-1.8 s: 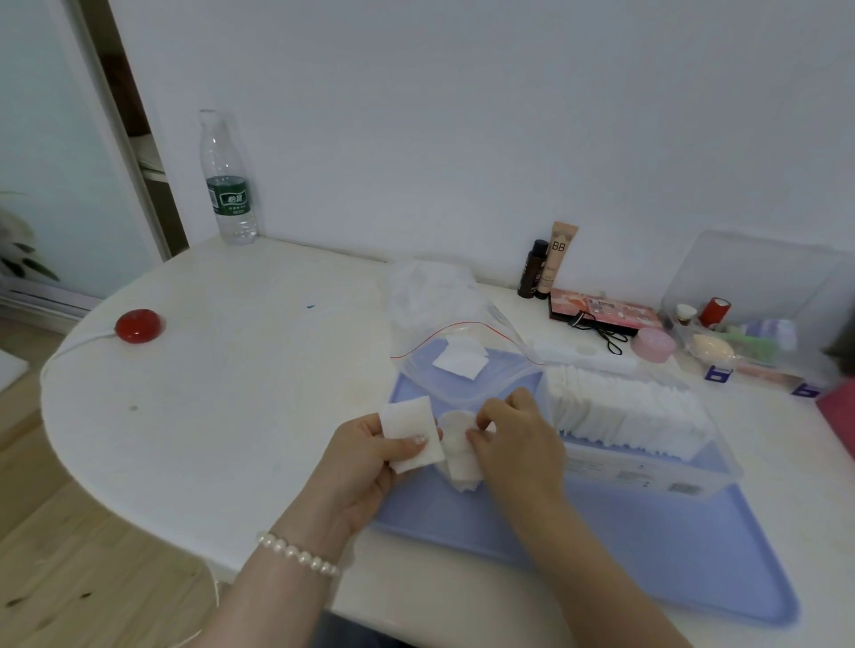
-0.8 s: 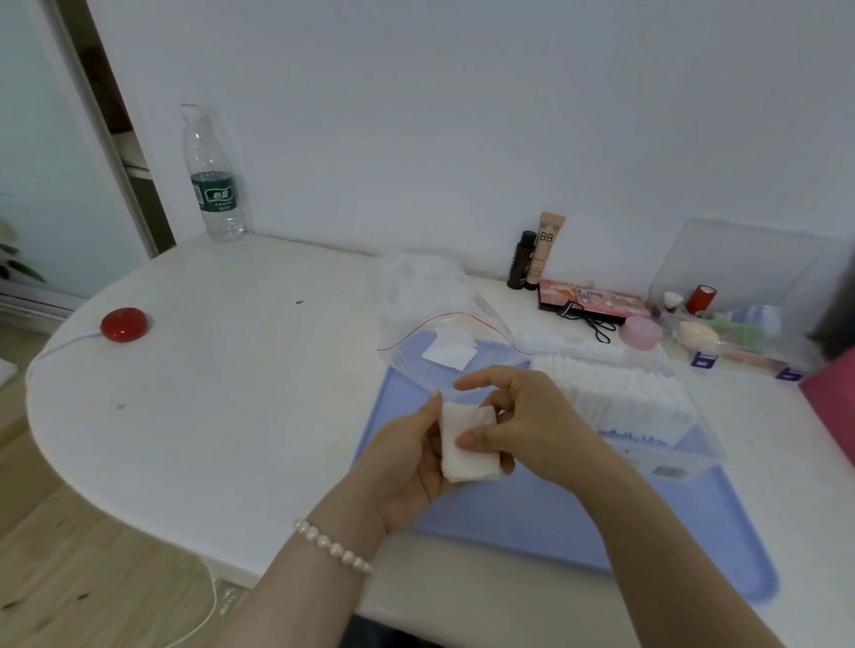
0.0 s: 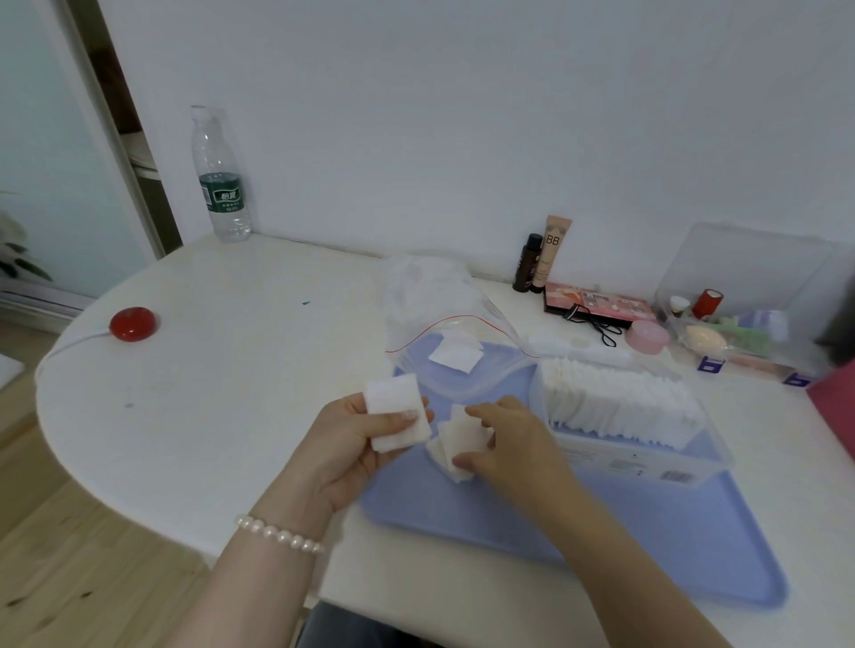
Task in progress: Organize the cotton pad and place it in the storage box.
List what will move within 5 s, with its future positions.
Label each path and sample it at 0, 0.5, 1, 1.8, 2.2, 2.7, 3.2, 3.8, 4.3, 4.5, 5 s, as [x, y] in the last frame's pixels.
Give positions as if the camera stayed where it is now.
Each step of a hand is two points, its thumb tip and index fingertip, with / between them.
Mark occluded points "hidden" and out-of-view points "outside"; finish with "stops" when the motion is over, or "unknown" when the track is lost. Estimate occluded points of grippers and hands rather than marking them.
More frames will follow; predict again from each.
stack of white cotton pads: [397, 412] [414, 430] [429, 428] [465, 439] [401, 407] [423, 422] [457, 429] [459, 425] [410, 404] [414, 410] [461, 436]
white cotton pad: [464, 438] [466, 443] [513, 405] [465, 439] hidden hidden hidden hidden hidden hidden hidden
white cotton pad: hidden hidden [497, 453] [488, 451] [484, 449] [521, 405] [475, 420] [460, 425] hidden hidden hidden
white cotton pad: hidden hidden hidden hidden [475, 428] [475, 428] hidden hidden [464, 430] [475, 404] [468, 435]
left hand: [414, 420]/[421, 398] [431, 435]/[438, 419] [441, 429]/[451, 414] [468, 411]/[501, 429] [412, 404]/[420, 393] [434, 417]/[443, 405] [457, 414]/[477, 415] [465, 402]/[485, 409] [413, 384]/[430, 386] [421, 390]/[436, 391] [462, 392]/[492, 412]
right hand: [454, 455]/[463, 401] [466, 456]/[455, 401] [527, 389]/[524, 396] [476, 416]/[479, 424] [496, 480]/[495, 458] [530, 407]/[526, 417] [475, 421]/[490, 444] [470, 418]/[489, 438] [474, 446]/[481, 456] [489, 411]/[486, 424] [467, 429]/[474, 404]

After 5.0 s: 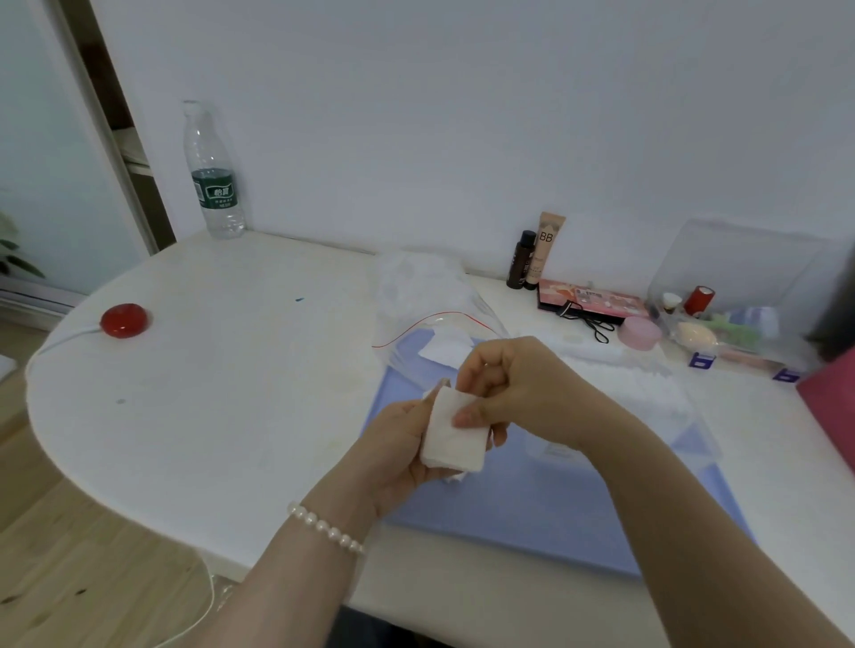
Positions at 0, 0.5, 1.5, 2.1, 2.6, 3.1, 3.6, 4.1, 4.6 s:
stack of white cotton pads: [452, 432] [457, 447] [389, 416] [470, 440] [482, 423] [605, 411] [588, 405] [578, 415] [578, 435]
left hand: [452, 387]/[482, 408] [490, 455]/[493, 441] [401, 401]/[412, 399] [447, 378]/[495, 400] [513, 441]/[500, 410] [618, 472]/[589, 363] [538, 424]/[534, 392] [556, 441]/[566, 410] [560, 444]/[569, 411]
right hand: [456, 424]/[463, 400] [450, 431]/[458, 417] [460, 454]/[460, 402] [463, 420]/[468, 376] [523, 373]/[541, 388] [573, 368]/[608, 391] [580, 377]/[614, 382] [591, 411]/[606, 393] [558, 402]/[588, 425]

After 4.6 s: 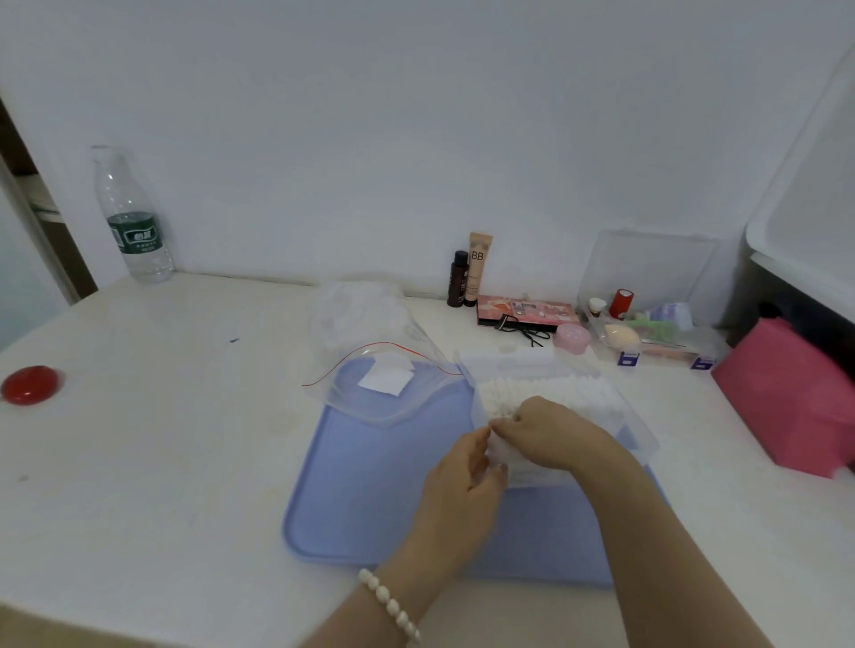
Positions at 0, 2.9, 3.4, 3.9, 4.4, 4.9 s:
loose bunch of white cotton pads: hidden [383, 381] [396, 431] [394, 453] [382, 466] [382, 466]
left hand: [497, 460]/[503, 425] [356, 371]/[361, 315] [359, 419]/[371, 373] [396, 500]/[397, 482] [395, 475]/[391, 478] [412, 512]/[409, 514]
right hand: [494, 417]/[521, 437] [411, 398]/[410, 397] [438, 428]/[439, 434] [418, 441]/[420, 441] [448, 441]/[444, 441] [420, 477]/[424, 497]

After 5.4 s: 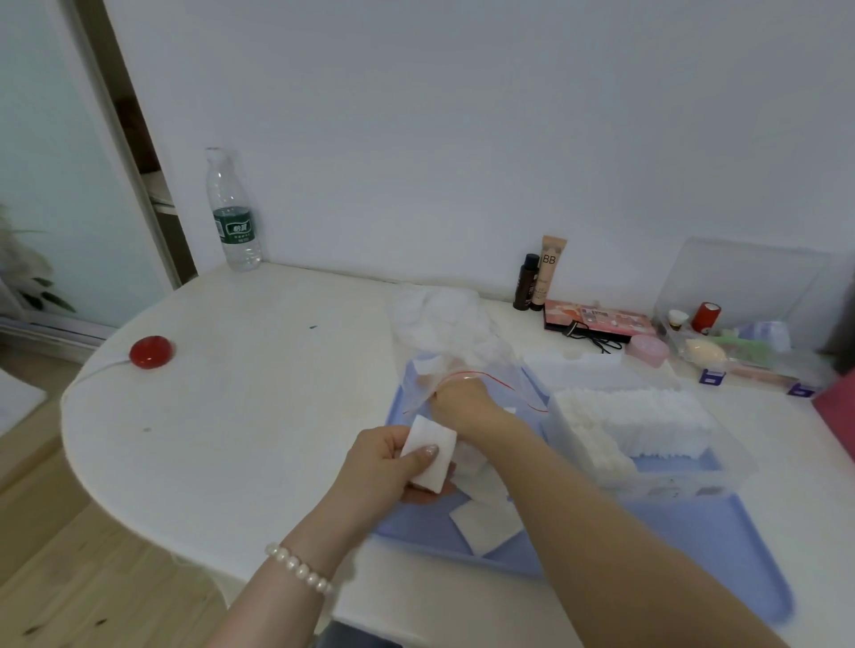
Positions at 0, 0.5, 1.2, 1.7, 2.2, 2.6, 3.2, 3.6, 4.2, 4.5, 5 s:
stack of white cotton pads: [429, 453] [429, 451] [471, 460] [492, 475] [496, 479] [438, 457] [413, 456] [432, 451] [476, 465] [500, 486] [496, 486]
white cotton pad: hidden [465, 431] [516, 440] [499, 470] [496, 477] hidden hidden hidden hidden hidden hidden
white cotton pad: [486, 525] [486, 525] [486, 525] [486, 525] [486, 525] [486, 525] [484, 516] [547, 471] [507, 482] [507, 480] [495, 485]
left hand: [432, 451]/[446, 450] [430, 451]/[445, 445] [472, 462]/[492, 453] [508, 499]/[537, 472] [491, 522]/[527, 475] [439, 456]/[464, 456] [414, 455]/[436, 444] [430, 452]/[451, 440] [493, 471]/[520, 462] [502, 505]/[533, 474] [505, 481]/[523, 472]
right hand: [428, 397]/[436, 392] [476, 414]/[460, 408] [525, 421]/[511, 417] [487, 450]/[495, 453] [477, 457]/[488, 455] [509, 531]/[505, 522] [475, 538]/[500, 539] [565, 456]/[574, 484] [510, 450]/[495, 451] [503, 445]/[495, 436] [496, 448]/[495, 441]

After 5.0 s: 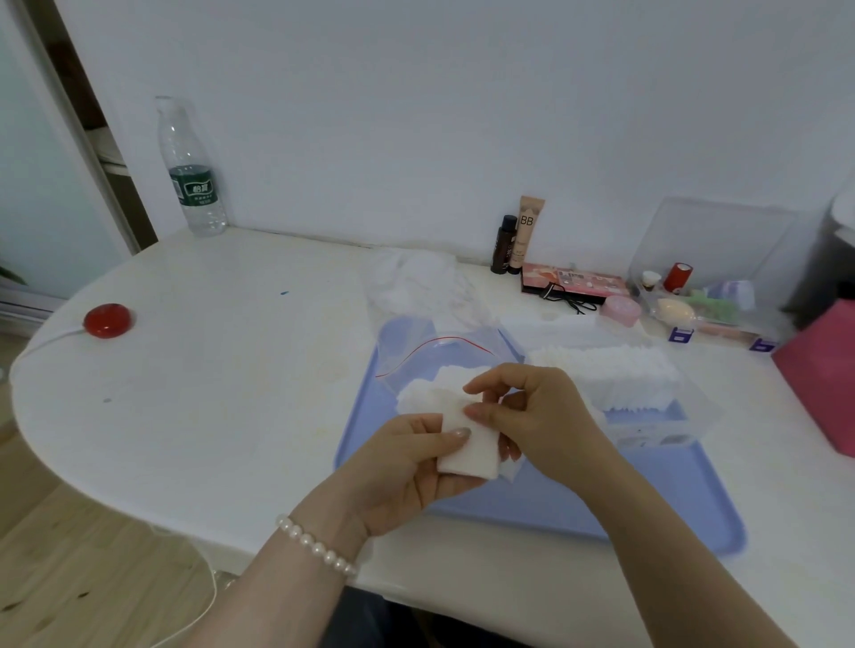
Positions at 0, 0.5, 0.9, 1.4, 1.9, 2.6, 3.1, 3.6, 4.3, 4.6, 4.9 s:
stack of white cotton pads: [469, 441] [419, 420] [418, 423] [433, 423] [451, 421] [471, 436] [460, 451] [378, 411] [415, 417] [422, 421] [462, 444]
white cotton pad: hidden [497, 449] [498, 457] [518, 411] [507, 395] [475, 429] [460, 451] hidden hidden hidden hidden
thin white cotton pad: hidden hidden hidden [530, 441] [494, 482] stops
white cotton pad: hidden hidden hidden hidden hidden hidden hidden [452, 382] [461, 388] [489, 383] [480, 427]
left hand: [478, 436]/[496, 427] [418, 419]/[441, 414] [416, 423]/[439, 418] [431, 423]/[452, 412] [448, 419]/[468, 407] [458, 409]/[494, 406] [471, 437]/[496, 435] [383, 410]/[401, 401] [419, 416]/[437, 404] [424, 419]/[444, 408] [464, 435]/[489, 424]
right hand: [469, 405]/[468, 398] [538, 487]/[517, 464] [488, 490]/[509, 479] [530, 407]/[516, 412] [506, 385]/[518, 358] [474, 395]/[486, 412] [457, 425]/[468, 437] [469, 400]/[458, 372] [481, 389]/[484, 400] [525, 368]/[532, 370] [490, 401]/[492, 385]

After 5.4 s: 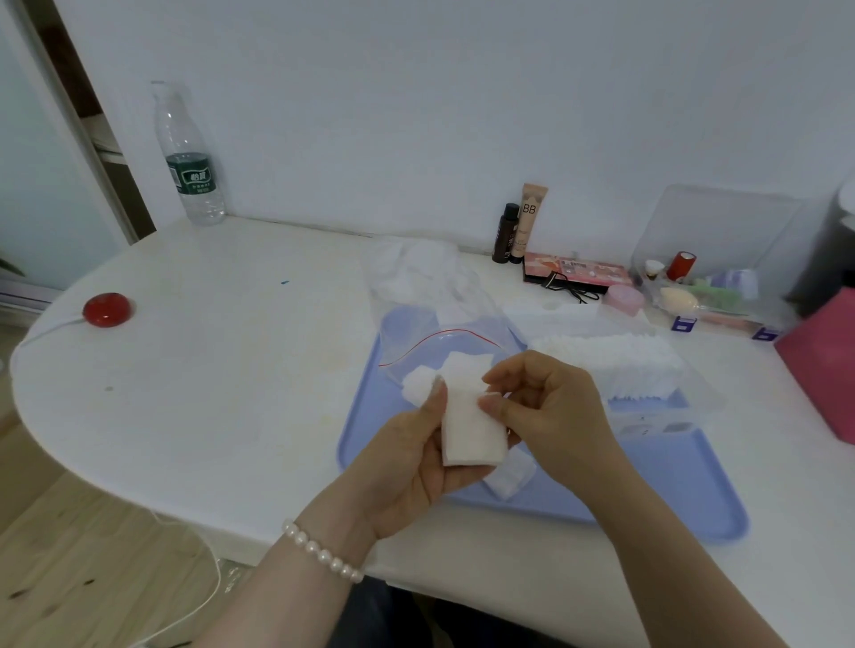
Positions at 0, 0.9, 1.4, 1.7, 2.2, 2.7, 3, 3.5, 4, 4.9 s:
stack of white cotton pads: [473, 429] [425, 418] [431, 413] [451, 421] [470, 426] [427, 408] [418, 421] [418, 421] [440, 408] [451, 406]
white cotton pad: hidden [454, 374] [498, 375] [495, 392] [471, 424] hidden hidden hidden hidden hidden
white cotton pad: hidden hidden hidden hidden hidden [469, 399] [457, 401] [474, 411] [522, 391] [456, 403]
left hand: [451, 385]/[499, 394] [432, 415]/[449, 406] [439, 409]/[454, 398] [454, 411]/[475, 401] [448, 389]/[485, 388] [438, 412]/[454, 397] [426, 421]/[442, 411] [425, 423]/[440, 412] [448, 409]/[463, 394] [453, 383]/[472, 382]
right hand: [485, 398]/[487, 386] [467, 391]/[455, 392] [513, 369]/[509, 359] [496, 383]/[496, 338] [469, 407]/[470, 354] [506, 369]/[483, 352] [469, 401]/[459, 359] [485, 399]/[483, 403] [523, 379]/[528, 374] [481, 388]/[493, 372]

